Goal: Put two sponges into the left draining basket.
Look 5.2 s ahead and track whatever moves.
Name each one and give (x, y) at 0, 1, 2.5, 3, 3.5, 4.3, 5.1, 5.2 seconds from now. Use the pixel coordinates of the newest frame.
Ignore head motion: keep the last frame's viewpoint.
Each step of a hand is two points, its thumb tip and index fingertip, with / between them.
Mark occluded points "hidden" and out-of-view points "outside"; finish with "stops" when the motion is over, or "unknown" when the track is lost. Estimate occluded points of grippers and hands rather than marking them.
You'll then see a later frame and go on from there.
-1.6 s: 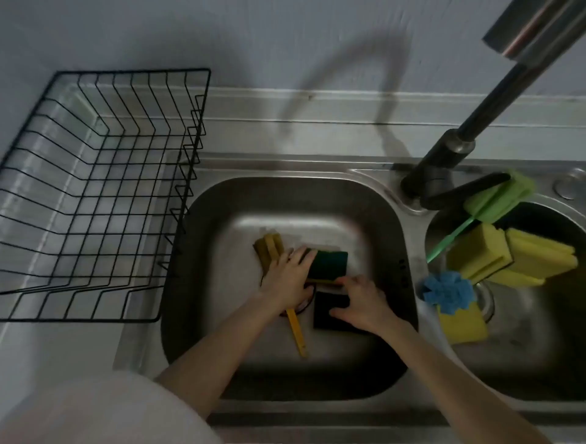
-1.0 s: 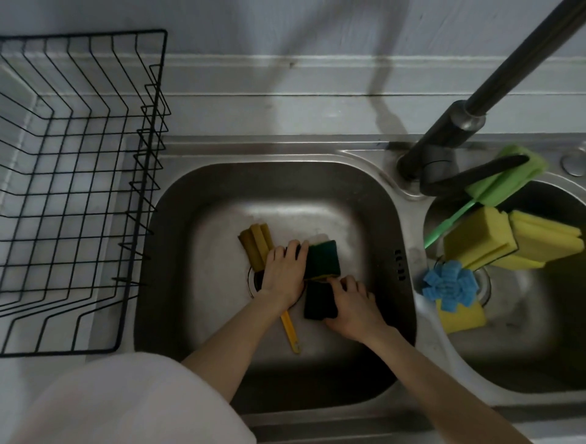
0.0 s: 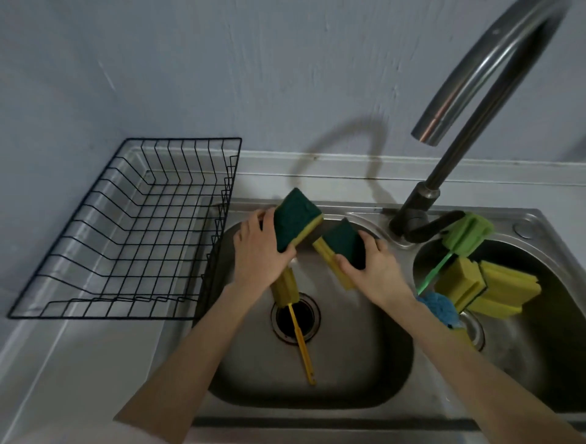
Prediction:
yellow and green sponge: (296, 220) (155, 202) (165, 212) (160, 207) (158, 207) (147, 205) stops
yellow and green sponge: (342, 249) (195, 158) (158, 178) stops
left hand: (294, 240)/(274, 206) (150, 219)/(126, 183) (140, 218)/(146, 186) (133, 210)/(146, 181) (148, 217)/(145, 188) (204, 220)/(203, 186) (363, 294)/(359, 246) (390, 295)/(386, 249)
right hand: (336, 255)/(358, 225) (183, 165)/(193, 130) (162, 171)/(169, 160) (168, 198)/(174, 195) (166, 201)/(173, 198) (238, 216)/(239, 181) (377, 283)/(377, 235) (403, 285)/(402, 238)

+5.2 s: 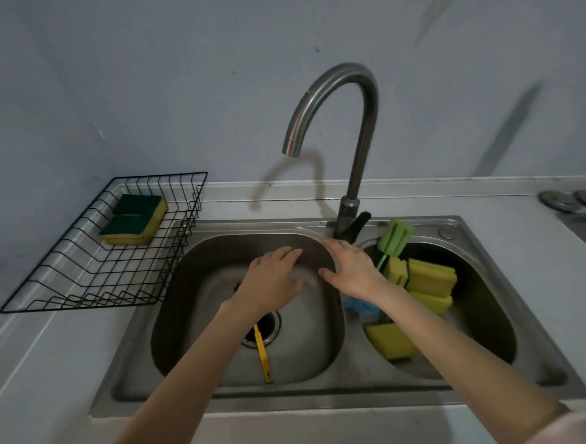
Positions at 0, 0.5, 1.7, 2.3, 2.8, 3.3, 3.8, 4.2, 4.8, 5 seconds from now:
yellow and green sponge: (396, 272) (396, 272) (389, 260) (338, 257) (242, 269) (155, 260) (83, 259) (71, 274) (83, 276) (91, 268)
yellow and green sponge: (431, 277) (431, 277) (413, 264) (373, 263) (278, 252) (175, 241) (137, 227) (122, 253) (114, 250) (116, 245)
left hand: (303, 275)/(302, 242) (396, 283)/(387, 254) (398, 258)/(381, 236) (344, 249)/(327, 224) (238, 258)/(219, 233) (137, 247)/(121, 231) (41, 248)/(29, 234) (21, 264)/(14, 254) (34, 266)/(26, 253) (38, 259)/(33, 242)
right hand: (317, 269)/(320, 235) (408, 274)/(404, 245) (425, 271)/(427, 250) (378, 266)/(387, 243) (267, 262)/(283, 238) (160, 259)/(167, 223) (127, 242)/(134, 208) (113, 265)/(114, 239) (103, 257)/(105, 231) (105, 243)/(116, 236)

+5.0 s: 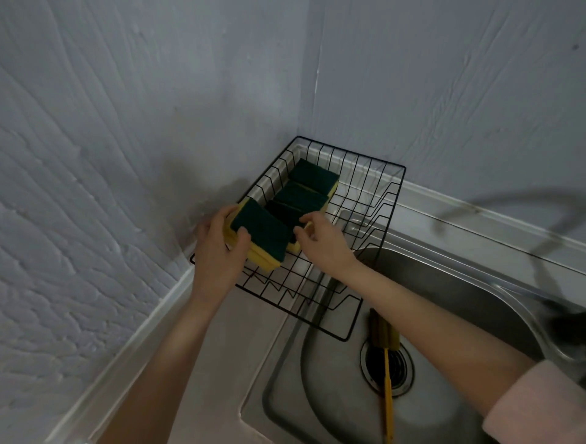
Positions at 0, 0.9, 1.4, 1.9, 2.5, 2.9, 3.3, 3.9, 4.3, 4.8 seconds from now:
yellow and green sponge: (258, 234) (265, 254) (266, 241) (265, 255) stops
left hand: (240, 226)/(238, 203) (261, 255)/(255, 243) (297, 258)/(292, 242) (457, 363)/(452, 312) outside outside outside outside outside outside
right hand: (294, 225)/(299, 216) (284, 261)/(285, 256) (327, 266)/(328, 229) (480, 373)/(488, 316) outside outside outside outside outside outside

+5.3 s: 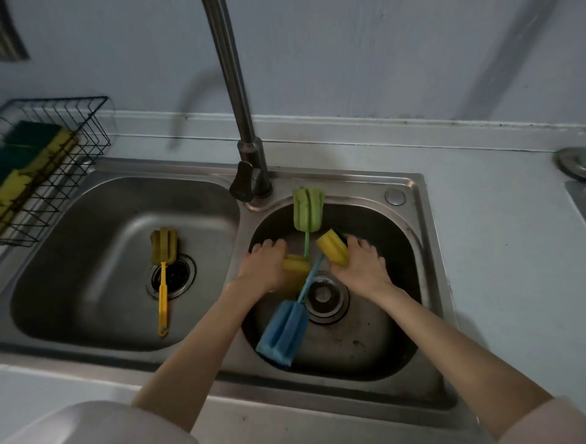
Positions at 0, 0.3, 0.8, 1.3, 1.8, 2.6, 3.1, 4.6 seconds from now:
yellow and green sponge: (291, 273) (282, 247) (184, 234) (55, 230) outside outside outside (5, 145)
yellow and green sponge: (334, 247) (320, 239) (224, 228) (103, 205) outside (12, 120) (26, 123) (23, 120)
left hand: (286, 268)/(282, 249) (276, 251)/(270, 226) (171, 230)/(158, 205) (36, 238)/(26, 198) outside outside outside outside
right hand: (327, 260)/(342, 232) (309, 253)/(327, 222) (196, 235)/(222, 199) (57, 226)/(88, 173) outside outside/(10, 96) (15, 130)/(28, 101) (8, 150)/(22, 137)

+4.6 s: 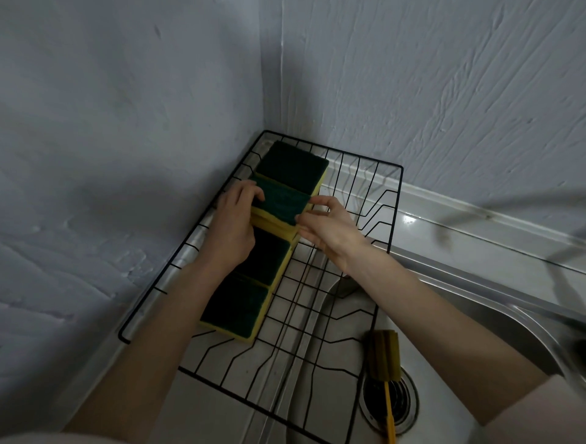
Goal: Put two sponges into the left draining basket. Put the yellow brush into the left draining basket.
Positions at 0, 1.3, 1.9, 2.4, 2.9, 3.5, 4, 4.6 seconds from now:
yellow sponge brush: (387, 388) (387, 388) (387, 388) (387, 388) (388, 394) (392, 395) (466, 391) (478, 336)
left hand: (238, 224)/(258, 197) (351, 302)/(356, 248) outside/(496, 411) outside/(434, 417) (393, 426)/(395, 394) (391, 422)/(398, 399) (463, 405)/(475, 376) (433, 343)/(449, 316)
right hand: (293, 219)/(304, 201) (412, 321)/(426, 261) outside/(547, 421) outside/(461, 422) (411, 436)/(405, 416) (399, 434)/(396, 417) outside/(494, 418) outside

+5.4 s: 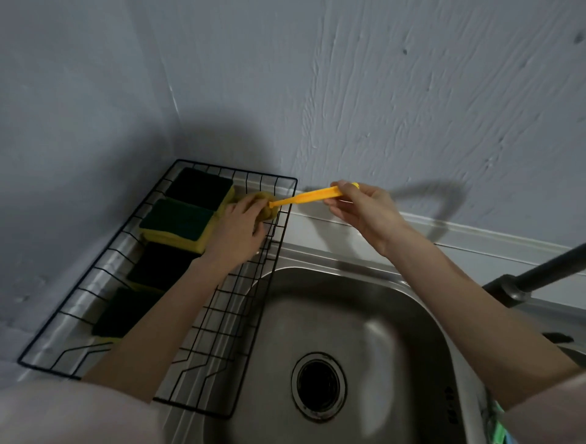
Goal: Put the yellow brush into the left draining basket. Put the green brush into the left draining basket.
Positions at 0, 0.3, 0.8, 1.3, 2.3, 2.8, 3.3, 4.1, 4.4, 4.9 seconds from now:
yellow sponge brush: (293, 200) (289, 203) (287, 209) stops
green sponge brush: (500, 430) (500, 430) (500, 430) (500, 430) (523, 381) (505, 371) (508, 393) (311, 348) (266, 325) (281, 249)
left hand: (263, 220)/(266, 192) (262, 225)/(263, 202) (265, 232)/(268, 211) (349, 294)/(350, 257) (544, 413)/(519, 380) (551, 391)/(514, 361) (580, 417)/(513, 376) (302, 380)/(281, 348) (218, 330)/(178, 314) (236, 264)/(205, 246)
right hand: (337, 182)/(328, 187) (329, 186)/(323, 190) (331, 218)/(334, 207) (432, 308)/(421, 270) (572, 384)/(559, 350) (542, 359)/(532, 329) outside (427, 420)/(404, 390) (382, 372)/(369, 358) (360, 256)/(357, 259)

